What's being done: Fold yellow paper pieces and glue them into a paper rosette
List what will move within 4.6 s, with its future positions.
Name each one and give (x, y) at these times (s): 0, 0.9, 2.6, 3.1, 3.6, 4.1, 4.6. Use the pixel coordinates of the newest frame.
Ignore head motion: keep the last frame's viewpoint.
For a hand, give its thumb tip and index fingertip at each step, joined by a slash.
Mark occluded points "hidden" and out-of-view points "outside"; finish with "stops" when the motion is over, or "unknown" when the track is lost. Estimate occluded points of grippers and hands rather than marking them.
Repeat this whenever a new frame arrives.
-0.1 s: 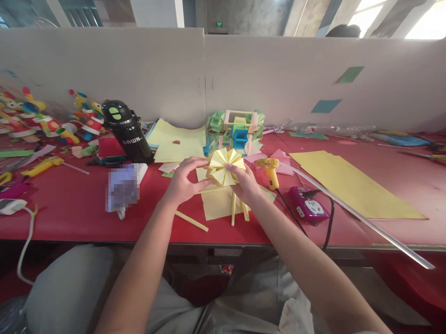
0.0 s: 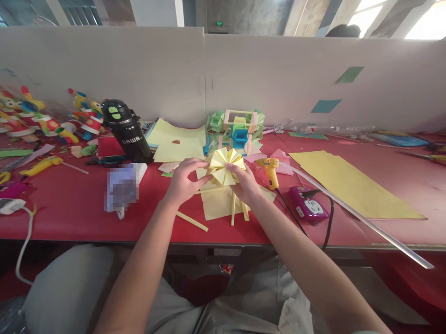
yellow pleated paper rosette: (226, 167) (219, 169) (205, 173) (205, 172) (204, 176) (203, 179) (207, 172)
left hand: (214, 176)/(210, 168) (207, 169)/(210, 172) (206, 170)/(200, 158) (204, 172)/(201, 162) (204, 171)/(204, 166) (203, 170)/(203, 165) (204, 173)/(202, 162)

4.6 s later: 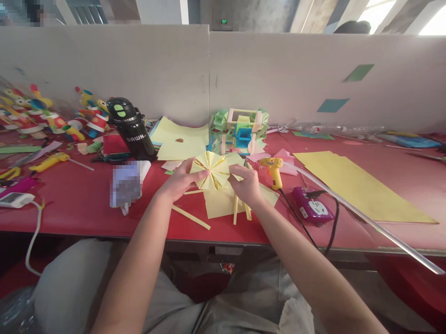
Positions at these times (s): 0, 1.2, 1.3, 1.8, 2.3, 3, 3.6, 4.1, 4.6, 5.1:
left hand: (207, 171)/(205, 160) (204, 160)/(202, 153) (205, 162)/(203, 153) (208, 171)/(206, 156) (207, 168)/(203, 154) (207, 172)/(202, 153) (208, 178)/(207, 163) (211, 180)/(206, 159) (206, 173)/(210, 164) (207, 175)/(211, 164)
right hand: (230, 175)/(223, 176) (226, 175)/(217, 174) (227, 175)/(218, 173) (227, 175)/(218, 173) (226, 174)/(218, 173) (223, 176)/(214, 174) (225, 176)/(215, 175) (227, 177)/(214, 175) (222, 175)/(217, 174) (221, 177)/(218, 176)

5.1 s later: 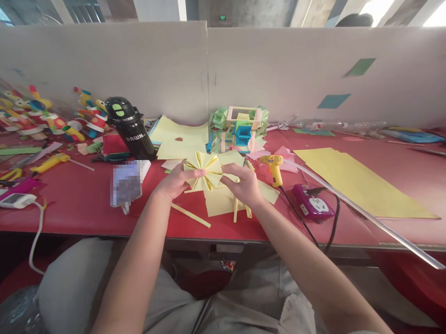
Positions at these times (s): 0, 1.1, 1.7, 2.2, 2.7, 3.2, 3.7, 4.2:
yellow pleated paper rosette: (203, 172) (200, 165) (199, 166) (201, 169) (194, 168) stops
narrow folded yellow paper strip: (249, 212) (246, 197) (257, 187) (270, 161) (256, 163) (240, 162) (229, 144) (223, 152)
wide pale yellow paper strip: (268, 192) (268, 192) (250, 176) (253, 168) (224, 158) (219, 155) (210, 152) (218, 157)
left hand: (207, 173)/(211, 162) (206, 166)/(191, 154) (204, 162)/(188, 147) (210, 168)/(214, 160) (222, 166)/(212, 144) (201, 159)/(199, 137) (184, 155)/(179, 133) (190, 143)/(187, 129)
right hand: (221, 175)/(217, 175) (243, 186)/(252, 190) (257, 185)/(261, 188) (269, 153)/(269, 161) (249, 160)/(249, 165) (240, 159)/(240, 164) (254, 141)/(251, 152) (238, 144)/(239, 155)

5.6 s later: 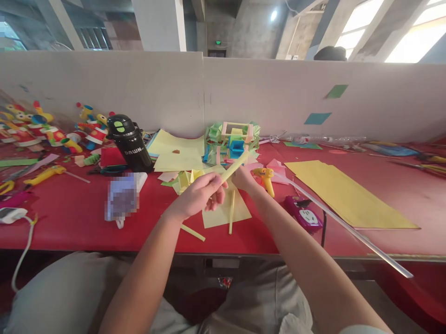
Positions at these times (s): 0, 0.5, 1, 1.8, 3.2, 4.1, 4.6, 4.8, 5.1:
narrow folded yellow paper strip: (232, 170) (200, 157) (208, 159) (179, 151) (209, 156) (195, 167) (201, 163) (202, 163) (206, 162)
green-handled scissors: hidden (226, 169) (235, 163) (227, 142) (223, 175) (219, 178) (217, 178) (216, 184) (220, 186)
left hand: (222, 177)/(223, 188) (200, 164)/(198, 180) (206, 165)/(211, 173) (185, 160)/(187, 176) (203, 164)/(202, 175) (195, 165)/(204, 164) (200, 164)/(207, 162) (202, 166)/(208, 163) (208, 169)/(212, 166)
right hand: (234, 175)/(225, 169) (230, 177)/(229, 172) (237, 163)/(240, 155) (229, 149)/(236, 148) (227, 185)/(232, 186) unknown

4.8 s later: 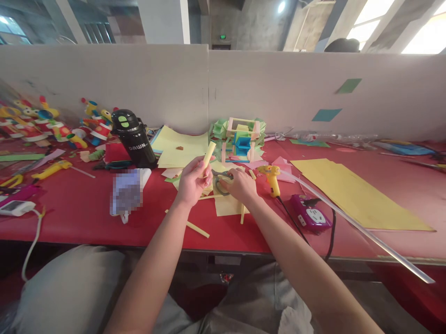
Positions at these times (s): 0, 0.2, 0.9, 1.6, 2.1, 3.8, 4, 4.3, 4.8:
narrow folded yellow paper strip: (208, 159) (212, 158) (230, 176) (221, 169) stops
yellow hot glue gun: (271, 176) (271, 176) (271, 176) (271, 176) (272, 175) hidden (251, 177) stops
left hand: (207, 162)/(214, 159) (213, 165)/(218, 162) (227, 183)/(230, 184) (214, 172)/(218, 169) (221, 176)/(222, 171) (216, 166)/(215, 169) stops
right hand: (221, 181)/(227, 175) (224, 171)/(226, 171) (229, 173)/(231, 176) (233, 178)/(239, 189) (268, 185)/(274, 181) unknown

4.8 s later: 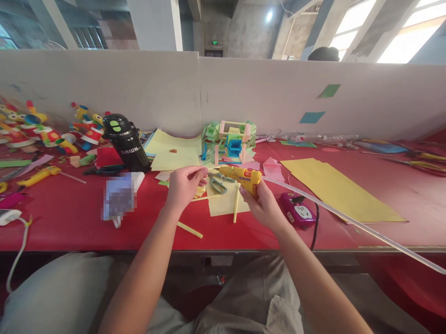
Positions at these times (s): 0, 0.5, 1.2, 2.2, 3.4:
yellow hot glue gun: (242, 177) (245, 176) (257, 181) (247, 184) (240, 184)
left hand: (208, 168)/(208, 172) (209, 168)/(208, 172) (209, 167)/(206, 163) (205, 163)/(207, 176) (207, 164)/(206, 180)
right hand: (241, 188)/(245, 188) (244, 187)/(247, 187) (243, 186)/(243, 188) (234, 187)/(240, 195) (227, 187)/(228, 190)

